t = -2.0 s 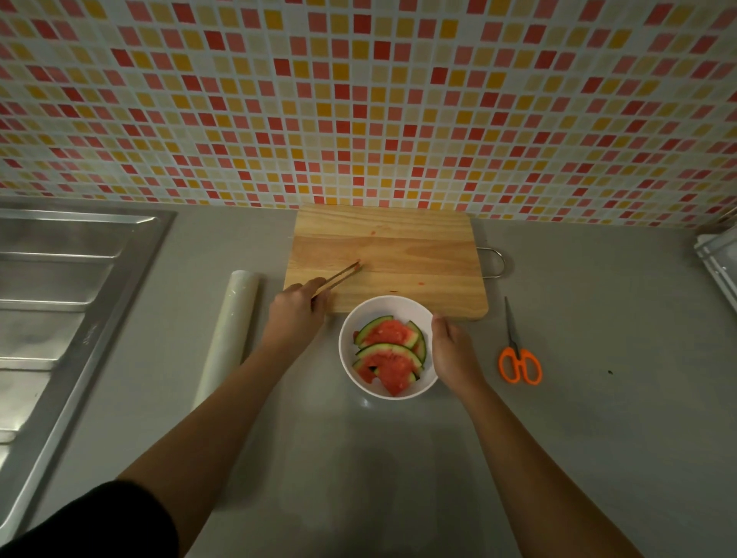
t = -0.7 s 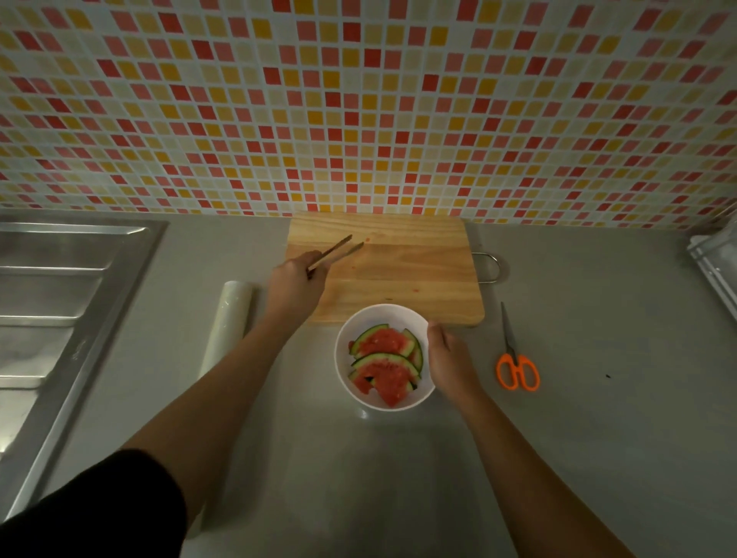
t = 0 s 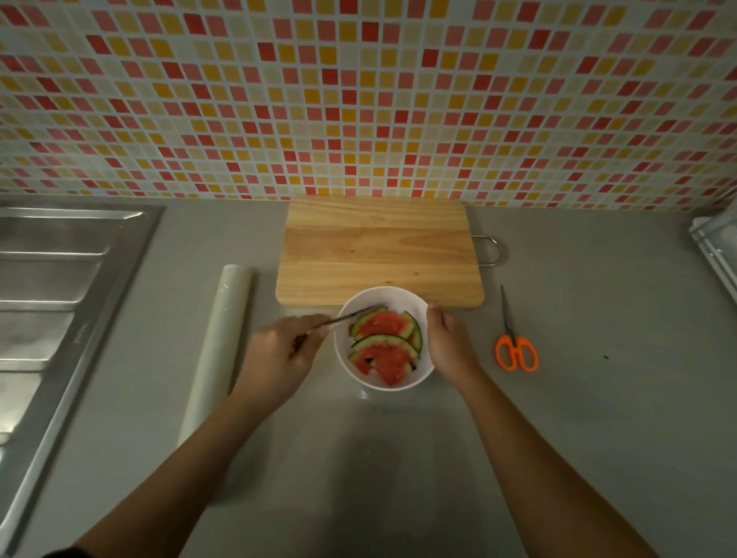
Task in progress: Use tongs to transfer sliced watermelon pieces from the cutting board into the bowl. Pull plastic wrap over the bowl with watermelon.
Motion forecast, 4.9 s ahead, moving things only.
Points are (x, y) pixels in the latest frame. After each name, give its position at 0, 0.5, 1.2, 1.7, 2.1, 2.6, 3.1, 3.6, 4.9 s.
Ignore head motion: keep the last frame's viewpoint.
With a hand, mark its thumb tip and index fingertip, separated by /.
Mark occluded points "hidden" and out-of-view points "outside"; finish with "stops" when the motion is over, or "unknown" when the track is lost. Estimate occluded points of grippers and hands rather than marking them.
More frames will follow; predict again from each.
metal tongs: (339, 320) (326, 284) (313, 230) (312, 233) (309, 241) (309, 241) (309, 241) (309, 241) hidden
roll of plastic wrap: (215, 362) (215, 362) (215, 362) (215, 362) (215, 362) (215, 362) (215, 362) (125, 432) (196, 395)
left hand: (327, 325)/(330, 317) (304, 286)/(304, 281) (307, 244)/(299, 246) (308, 248)/(293, 252) (337, 289)/(339, 309) (330, 294)/(333, 318) (162, 358)/(174, 382) (202, 387)/(192, 392) (258, 367)/(274, 348)
right hand: (433, 303)/(425, 331) (432, 304)/(422, 334) (432, 301)/(416, 324) (431, 302)/(415, 326) (431, 304)/(421, 333) (430, 303)/(425, 294) (259, 342)/(259, 321) (258, 406)/(278, 359) (266, 264)/(276, 236)

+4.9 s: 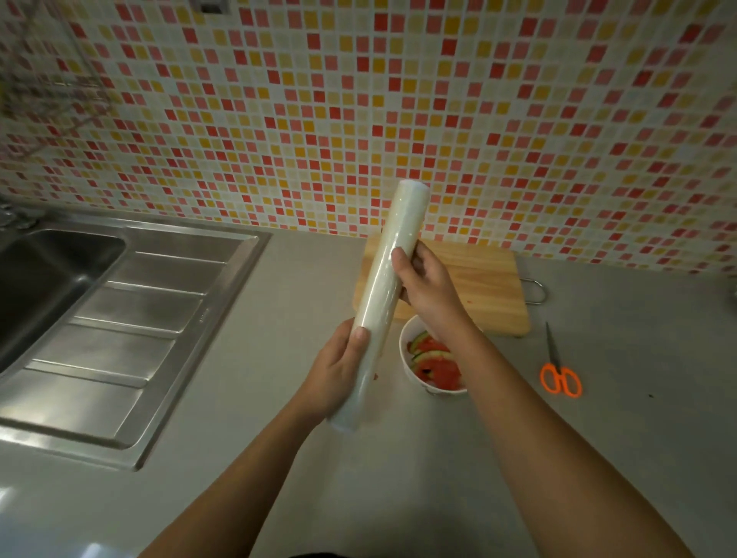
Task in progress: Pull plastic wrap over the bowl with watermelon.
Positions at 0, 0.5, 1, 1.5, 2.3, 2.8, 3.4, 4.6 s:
roll of plastic wrap: (379, 304) (395, 286) (390, 291) (389, 284) (412, 298) (389, 298) (384, 299) (395, 295)
left hand: (378, 326)/(381, 323) (395, 315)/(386, 300) (393, 320)/(384, 304) (397, 320)/(380, 300) (416, 340)/(400, 305) (397, 341)/(380, 307) (391, 340)/(371, 307) (391, 308)/(399, 324)
right hand: (398, 252)/(401, 238) (408, 270)/(417, 261) (407, 266)/(410, 274) (406, 264)/(410, 270) (450, 209)/(453, 209) (430, 198)/(433, 201) (452, 193)/(436, 201) (435, 214)/(429, 220)

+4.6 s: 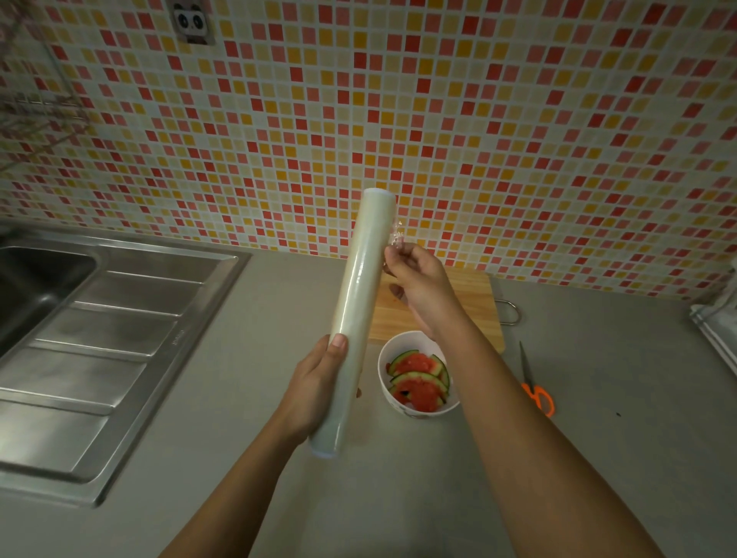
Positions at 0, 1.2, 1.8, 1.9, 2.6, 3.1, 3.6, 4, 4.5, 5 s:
roll of plastic wrap: (351, 322) (359, 337) (358, 317) (358, 315) (337, 263) (339, 258) (331, 248) (343, 254) (346, 235) (344, 236)
left hand: (345, 335)/(356, 351) (360, 353)/(364, 355) (349, 324)/(355, 336) (350, 324)/(352, 330) (336, 282)/(326, 283) (336, 279)/(330, 280) (332, 273)/(327, 273) (343, 278)/(337, 279) (339, 258)/(340, 273) (326, 245)/(348, 261)
right hand: (385, 245)/(380, 251) (419, 233)/(402, 247) (427, 230)/(415, 238) (428, 229)/(415, 238) (331, 317)/(338, 326) (347, 312)/(345, 316) (354, 309)/(353, 309) (366, 306)/(360, 312) (365, 322)/(363, 333) (376, 329)/(366, 334)

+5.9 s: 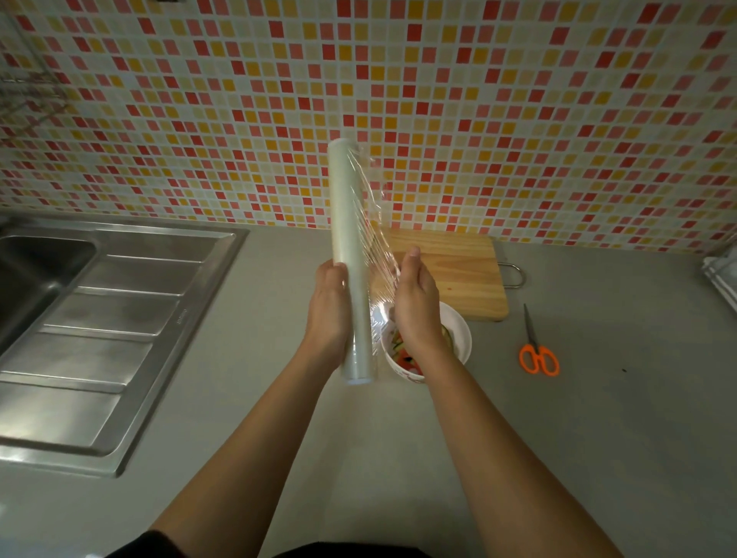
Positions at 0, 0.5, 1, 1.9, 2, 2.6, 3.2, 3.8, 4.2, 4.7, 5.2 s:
roll of plastic wrap: (351, 261) (372, 276) (374, 280) (384, 291) (389, 298) (389, 302) (392, 308) (386, 303) (368, 297) (369, 269) (395, 291)
left hand: (343, 258)/(355, 269) (381, 280)/(369, 290) (384, 282)/(369, 287) (385, 290)/(390, 318) (392, 293)/(394, 317) (390, 299)/(389, 315) (397, 309)/(388, 309) (395, 307)/(376, 304) (378, 301)/(357, 303) (375, 273)/(357, 274) (401, 276)/(396, 307)
right hand: (406, 247)/(380, 261) (437, 268)/(423, 279) (421, 233)/(387, 288) (461, 231)/(433, 232) (466, 236)/(434, 246) (454, 234)/(426, 251) (467, 203)/(451, 206) (447, 198)/(432, 224) (460, 208)/(444, 230) (429, 261)/(385, 278) (452, 290)/(434, 297)

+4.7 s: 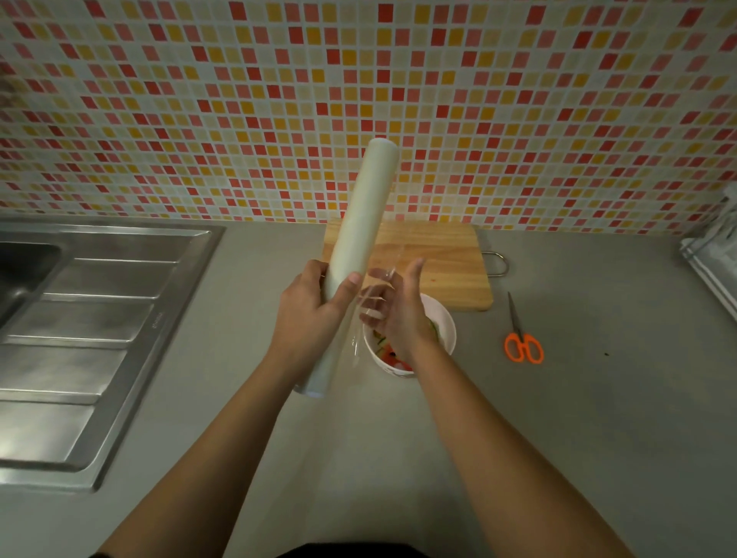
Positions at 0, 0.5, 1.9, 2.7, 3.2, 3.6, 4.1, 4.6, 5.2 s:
roll of plastic wrap: (347, 266) (376, 287) (403, 305) (412, 305) (416, 316) (415, 316) (414, 320) (402, 340) (405, 341)
left hand: (353, 270)/(335, 272) (381, 272)/(377, 303) (412, 314)/(392, 289) (421, 312)/(401, 283) (428, 323)/(409, 296) (427, 325)/(406, 295) (425, 323)/(407, 297) (420, 350)/(396, 324) (416, 359)/(387, 330)
right hand: (409, 255)/(364, 274) (435, 282)/(416, 291) (470, 297)/(448, 309) (470, 224)/(458, 234) (499, 239)/(480, 245) (474, 225)/(458, 238) (494, 255)/(472, 271) (470, 285)/(457, 310) (453, 287)/(454, 299)

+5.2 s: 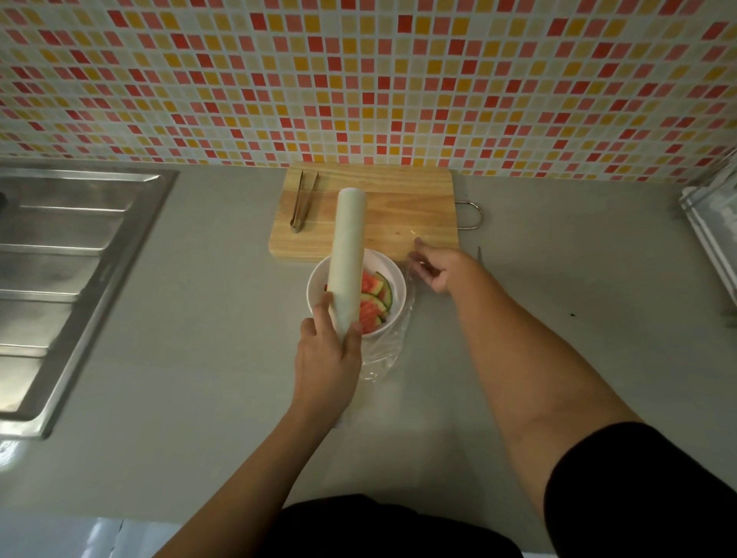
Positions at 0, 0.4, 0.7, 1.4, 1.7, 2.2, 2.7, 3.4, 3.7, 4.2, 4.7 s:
roll of plastic wrap: (344, 301) (339, 298) (339, 301) (325, 307) (323, 307) (302, 307) (294, 304) (280, 305) (271, 316) (268, 323) (264, 335)
left hand: (354, 321)/(327, 290) (353, 321)/(325, 290) (351, 321)/(324, 290) (331, 315)/(309, 310) (321, 315)/(310, 310) (306, 304)/(294, 322) (307, 309)/(284, 316) (285, 297)/(274, 310) (261, 299)/(253, 292) (281, 322)/(266, 320) (261, 329)/(254, 315)
right hand: (416, 241)/(415, 255) (429, 253)/(424, 268) (403, 266)/(405, 293) (402, 264)/(403, 268) (402, 264)/(402, 269) (408, 269)/(402, 265) (407, 266)/(404, 265) (406, 265)/(402, 263) (406, 263)/(404, 262) (411, 279)/(405, 274) (412, 285)/(406, 278)

